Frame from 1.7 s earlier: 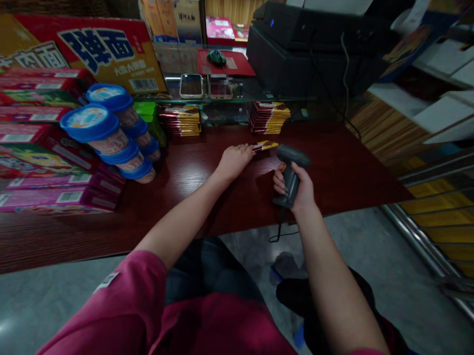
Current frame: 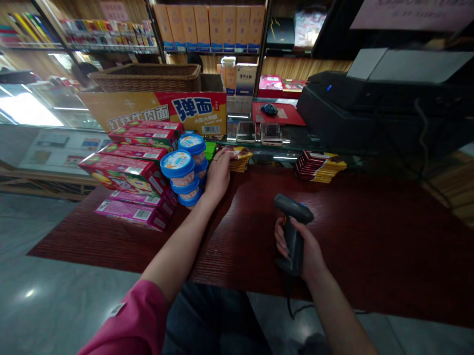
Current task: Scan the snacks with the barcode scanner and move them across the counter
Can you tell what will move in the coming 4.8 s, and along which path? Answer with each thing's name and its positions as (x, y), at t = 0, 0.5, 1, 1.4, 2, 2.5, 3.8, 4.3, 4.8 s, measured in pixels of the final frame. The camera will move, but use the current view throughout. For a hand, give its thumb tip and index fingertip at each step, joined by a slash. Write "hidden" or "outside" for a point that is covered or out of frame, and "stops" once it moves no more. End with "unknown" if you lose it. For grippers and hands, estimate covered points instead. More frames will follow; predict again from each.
dark gray barcode scanner: (293, 232) (293, 229) (344, 221) (353, 221) (308, 229) (282, 229) (292, 231) (344, 219) (352, 214)
maroon and yellow snack packet: (324, 157) (324, 157) (324, 157) (322, 157) (270, 185) (258, 195) (230, 181) stops
left hand: (227, 162)/(237, 156) (234, 163)/(233, 147) (297, 188)/(312, 169) (304, 163)/(311, 157) (255, 184)/(251, 185) (245, 193)/(244, 192) (242, 193)/(235, 177) (282, 205)/(290, 182) (308, 165)/(318, 154)
right hand: (289, 217)/(281, 223) (289, 217)/(279, 222) (342, 207)/(333, 211) (356, 206)/(348, 210) (306, 219)/(295, 224) (277, 218)/(271, 224) (287, 218)/(280, 223) (343, 204)/(334, 210) (356, 201)/(344, 206)

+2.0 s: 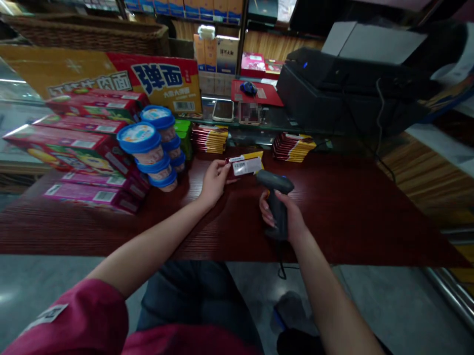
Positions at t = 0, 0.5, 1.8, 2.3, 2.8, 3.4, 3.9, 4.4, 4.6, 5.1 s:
dark gray barcode scanner: (276, 201) (253, 203) (262, 204) (309, 191) (316, 187) (297, 202) (246, 207) (251, 207) (253, 207) (260, 205)
maroon and yellow snack packet: (245, 164) (234, 175) (207, 162) (206, 160) (206, 160) (206, 160) (206, 160) hidden hidden hidden
maroon and yellow snack packet: (297, 138) (297, 138) (297, 138) (297, 138) (297, 138) (251, 162) (228, 177) (219, 163) (215, 161) (207, 160)
left hand: (230, 163)/(227, 165) (221, 173)/(220, 172) (219, 174)/(212, 159) (258, 183)/(264, 161) (283, 145)/(291, 134) (237, 160)/(237, 160) (217, 174)/(219, 174) (212, 168)/(218, 163) (205, 169)/(214, 162) (215, 179)/(215, 164)
right hand: (275, 192)/(266, 198) (248, 193)/(244, 199) (257, 192)/(252, 198) (308, 177)/(301, 184) (319, 174)/(310, 181) (295, 192)/(284, 197) (239, 197)/(234, 205) (245, 195)/(240, 202) (248, 195)/(243, 201) (256, 193)/(250, 200)

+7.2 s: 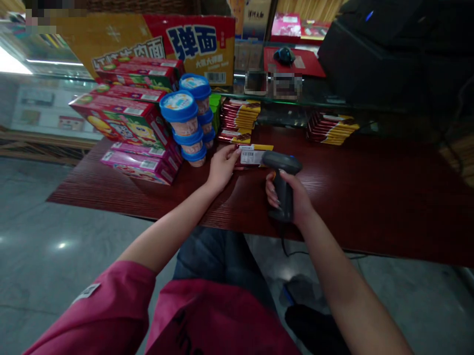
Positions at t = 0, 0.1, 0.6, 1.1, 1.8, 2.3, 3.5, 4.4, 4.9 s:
dark gray barcode scanner: (282, 182) (278, 183) (281, 182) (305, 178) (301, 179) (310, 178) (350, 172) (299, 186) (300, 187)
maroon and yellow snack packet: (255, 155) (256, 155) (254, 148) (239, 136) (239, 136) (238, 135) (234, 132) (234, 132) hidden
maroon and yellow snack packet: (335, 119) (335, 119) (335, 119) (335, 119) (335, 119) (335, 119) (325, 115) (269, 143) (240, 134)
left hand: (240, 151)/(243, 148) (242, 151)/(245, 147) (240, 148)/(243, 142) (231, 149)/(241, 138) (236, 147)/(244, 139) (235, 146)/(238, 130) (306, 121)/(310, 117) (255, 145)/(259, 140) (226, 145)/(234, 134)
right hand: (279, 172)/(271, 179) (273, 170)/(266, 178) (277, 170)/(269, 178) (304, 165)/(298, 170) (299, 166)/(294, 171) (309, 164)/(303, 169) (354, 159)/(337, 167) (296, 172)/(284, 182) (297, 173)/(286, 183)

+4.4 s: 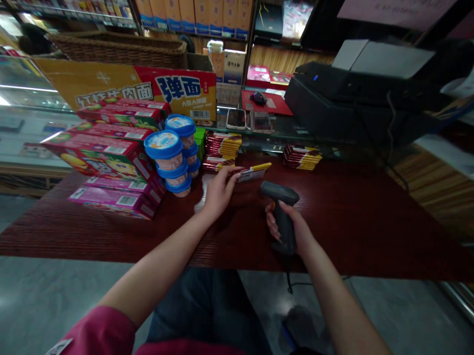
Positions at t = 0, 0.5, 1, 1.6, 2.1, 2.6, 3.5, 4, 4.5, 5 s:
dark gray barcode scanner: (282, 214) (283, 215) (287, 213) (325, 195) (322, 194) (306, 210) (270, 218) (271, 218) (274, 216) (326, 196)
maroon and yellow snack packet: (251, 173) (225, 162) (220, 162) (219, 159) (219, 159) (219, 159) (219, 159) hidden hidden hidden
maroon and yellow snack packet: (304, 150) (304, 150) (304, 150) (304, 150) (305, 152) (278, 173) (245, 180) (228, 163) (221, 158) (218, 158)
left hand: (238, 175)/(242, 170) (211, 174)/(219, 163) (228, 180)/(227, 162) (276, 175)/(289, 156) (287, 160)/(296, 154) (264, 170)/(265, 167) (231, 181)/(232, 179) (212, 172)/(220, 163) (222, 178)/(226, 162) (256, 184)/(268, 166)
right hand: (278, 201)/(268, 210) (279, 202)/(270, 210) (283, 200)/(274, 207) (328, 181)/(317, 188) (326, 179)/(314, 187) (303, 199)/(292, 205) (264, 205)/(256, 215) (267, 204)/(257, 213) (271, 203)/(262, 212) (327, 183)/(318, 190)

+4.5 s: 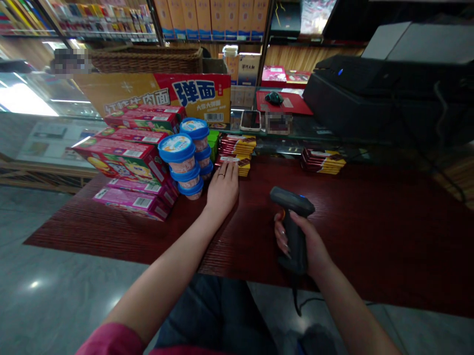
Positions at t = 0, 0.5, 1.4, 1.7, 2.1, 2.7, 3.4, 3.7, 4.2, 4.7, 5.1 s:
dark gray barcode scanner: (293, 226) (357, 206) (358, 209) (325, 219) (286, 217) (294, 200) (300, 187) (321, 191) (367, 185) (365, 188) (309, 203)
maroon and yellow snack packet: (324, 153) (324, 153) (318, 155) (290, 181) (264, 183) (258, 169) (239, 160) (235, 158) stops
maroon and yellow snack packet: hidden hidden hidden (324, 156) (324, 156) (324, 156) (324, 156) (324, 156) (324, 156) (320, 158) (272, 180)
left hand: (236, 181)/(241, 164) (272, 188)/(285, 169) (299, 162)/(303, 158) (273, 179)/(274, 176) (251, 181)/(251, 178) (242, 175)/(244, 168) (239, 176)/(243, 158) (241, 179)/(242, 160) (306, 170)/(320, 153) (303, 165)/(309, 160) (258, 179)/(258, 177)
right hand: (290, 211)/(279, 219) (358, 190)/(346, 197) (359, 192)/(344, 200) (325, 205)/(312, 211) (283, 205)/(275, 214) (294, 186)/(284, 194) (298, 172)/(292, 182) (321, 179)/(312, 186) (375, 170)/(362, 178) (373, 172)/(356, 181) (308, 194)/(297, 201)

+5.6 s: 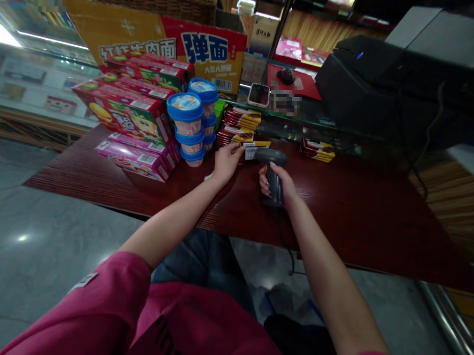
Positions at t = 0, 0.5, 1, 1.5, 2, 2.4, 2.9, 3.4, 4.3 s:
dark gray barcode scanner: (273, 174) (289, 174) (287, 174) (313, 173) (338, 173) (340, 172) (325, 183) (276, 183) (289, 179)
maroon and yellow snack packet: (256, 150) (254, 127) (242, 130) (241, 131) (237, 130) (237, 130) (237, 130) (237, 130) hidden
maroon and yellow snack packet: (318, 145) (318, 145) (318, 145) (318, 145) (318, 145) (317, 147) (295, 155) (257, 156) (243, 129)
left hand: (244, 147)/(247, 146) (236, 137)/(243, 129) (230, 141)/(237, 128) (241, 153)/(247, 134) (297, 157)/(313, 141) (300, 154)/(310, 147) (279, 152)/(284, 147) (244, 151)/(246, 149) (225, 140)/(235, 129)
right hand: (269, 162)/(264, 171) (290, 162)/(280, 170) (287, 162)/(278, 170) (318, 161)/(306, 167) (348, 160)/(333, 166) (349, 158)/(332, 165) (332, 170)/(318, 176) (271, 173)/(265, 180) (290, 169)/(281, 175)

